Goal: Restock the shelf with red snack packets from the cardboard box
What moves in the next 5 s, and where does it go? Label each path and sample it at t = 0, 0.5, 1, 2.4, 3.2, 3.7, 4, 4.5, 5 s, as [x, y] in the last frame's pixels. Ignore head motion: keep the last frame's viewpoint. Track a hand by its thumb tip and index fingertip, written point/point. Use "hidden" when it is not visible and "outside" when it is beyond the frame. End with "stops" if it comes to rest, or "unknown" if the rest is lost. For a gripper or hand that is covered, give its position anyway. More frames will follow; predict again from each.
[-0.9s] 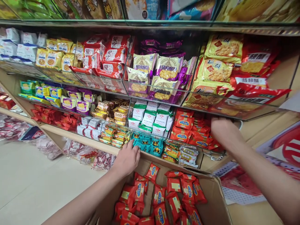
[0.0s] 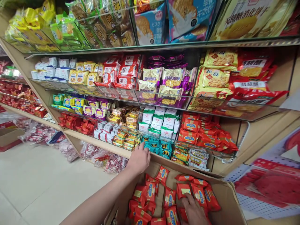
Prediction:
red snack packet: [184, 190] [190, 186] [189, 182] [240, 138] hidden hidden hidden hidden hidden
left hand: [150, 152]/[149, 153] [188, 179]/[185, 168] [185, 182]/[186, 174] [151, 155]/[152, 149] [151, 159]/[154, 152] [152, 159]/[154, 154] [150, 159]/[153, 153] [150, 159]/[154, 152] [159, 162]/[165, 154]
right hand: [188, 221]/[180, 205] [195, 179]/[194, 177] [196, 184]/[194, 179] [236, 143]/[251, 134] [218, 112]/[220, 111] unknown

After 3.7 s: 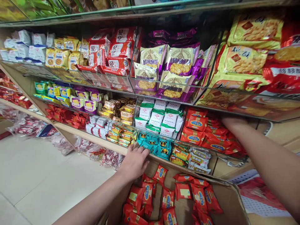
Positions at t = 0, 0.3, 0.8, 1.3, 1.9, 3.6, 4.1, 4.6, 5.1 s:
red snack packet: hidden hidden hidden [202, 194] [192, 204] [218, 119] hidden hidden hidden
left hand: [148, 161]/[150, 154] [146, 161]/[150, 154] [146, 161]/[151, 152] [157, 167]/[164, 156] [193, 195]/[190, 192] [175, 209]/[175, 202] [166, 218]/[169, 214] [159, 192]/[162, 175] [153, 191]/[158, 186]

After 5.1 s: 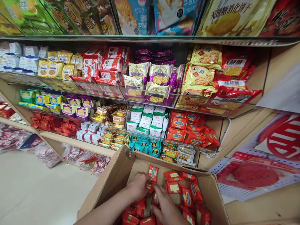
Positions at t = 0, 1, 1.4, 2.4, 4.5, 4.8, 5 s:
red snack packet: [150, 187] [163, 186] [163, 185] [192, 118] hidden hidden hidden
left hand: [145, 190]/[150, 184] [160, 175]/[161, 186] [158, 175]/[159, 186] [155, 197]/[159, 199] [161, 192]/[160, 187] [163, 191]/[160, 182] [161, 188]/[157, 180]
right hand: [155, 204]/[151, 185] [172, 178]/[168, 182] [168, 183]/[166, 182] [194, 118]/[197, 118] [163, 185]/[164, 181] [167, 182]/[165, 183] [167, 182]/[165, 185]

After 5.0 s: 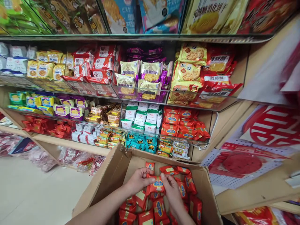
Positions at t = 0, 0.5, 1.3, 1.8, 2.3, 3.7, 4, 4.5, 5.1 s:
red snack packet: [157, 184] [153, 181] [167, 162] [190, 115] [186, 114] hidden hidden hidden hidden
red snack packet: hidden hidden hidden hidden hidden [162, 191] [160, 179] [155, 179] [189, 116]
left hand: [157, 180]/[154, 174] [149, 165]/[146, 172] [148, 164]/[146, 171] [151, 174]/[150, 177] [152, 179]/[151, 181] [155, 186]/[156, 183] [156, 168]/[157, 174] [150, 167]/[152, 173] [154, 173]/[157, 175]
right hand: [162, 174]/[161, 178] [160, 178]/[162, 182] [170, 166]/[172, 161] [194, 117]/[196, 112] [189, 115]/[190, 114] [163, 196]/[162, 191] [165, 171]/[162, 176] [158, 177]/[156, 177] [191, 116]/[196, 112]

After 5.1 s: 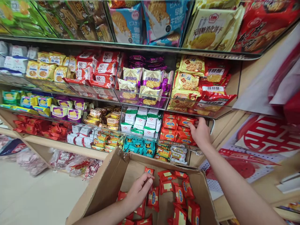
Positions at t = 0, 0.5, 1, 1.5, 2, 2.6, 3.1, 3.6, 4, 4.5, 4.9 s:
red snack packet: hidden hidden hidden hidden hidden [162, 199] [161, 183] [194, 152] [187, 124] [186, 126] [188, 125]
left hand: [152, 180]/[155, 181] [154, 183]/[153, 189] [156, 187]/[154, 193] [154, 189]/[154, 193] [142, 212]/[146, 207] [163, 197]/[163, 190] [157, 176]/[159, 179] [159, 171]/[163, 163] [181, 130]/[183, 117] [187, 132]/[186, 118] [189, 132]/[187, 118]

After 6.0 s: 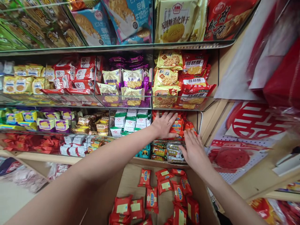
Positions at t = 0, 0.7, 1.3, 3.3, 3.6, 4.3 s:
red snack packet: hidden hidden [162, 218] [162, 202] [181, 186] [203, 135]
left hand: [179, 136]/[178, 114] [152, 207]/[163, 194] [144, 215]/[150, 193] [155, 189]/[151, 194] [155, 190]/[152, 194] [159, 207]/[153, 204]
right hand: [180, 143]/[183, 130] [174, 190]/[166, 183] outside/[164, 216] unknown

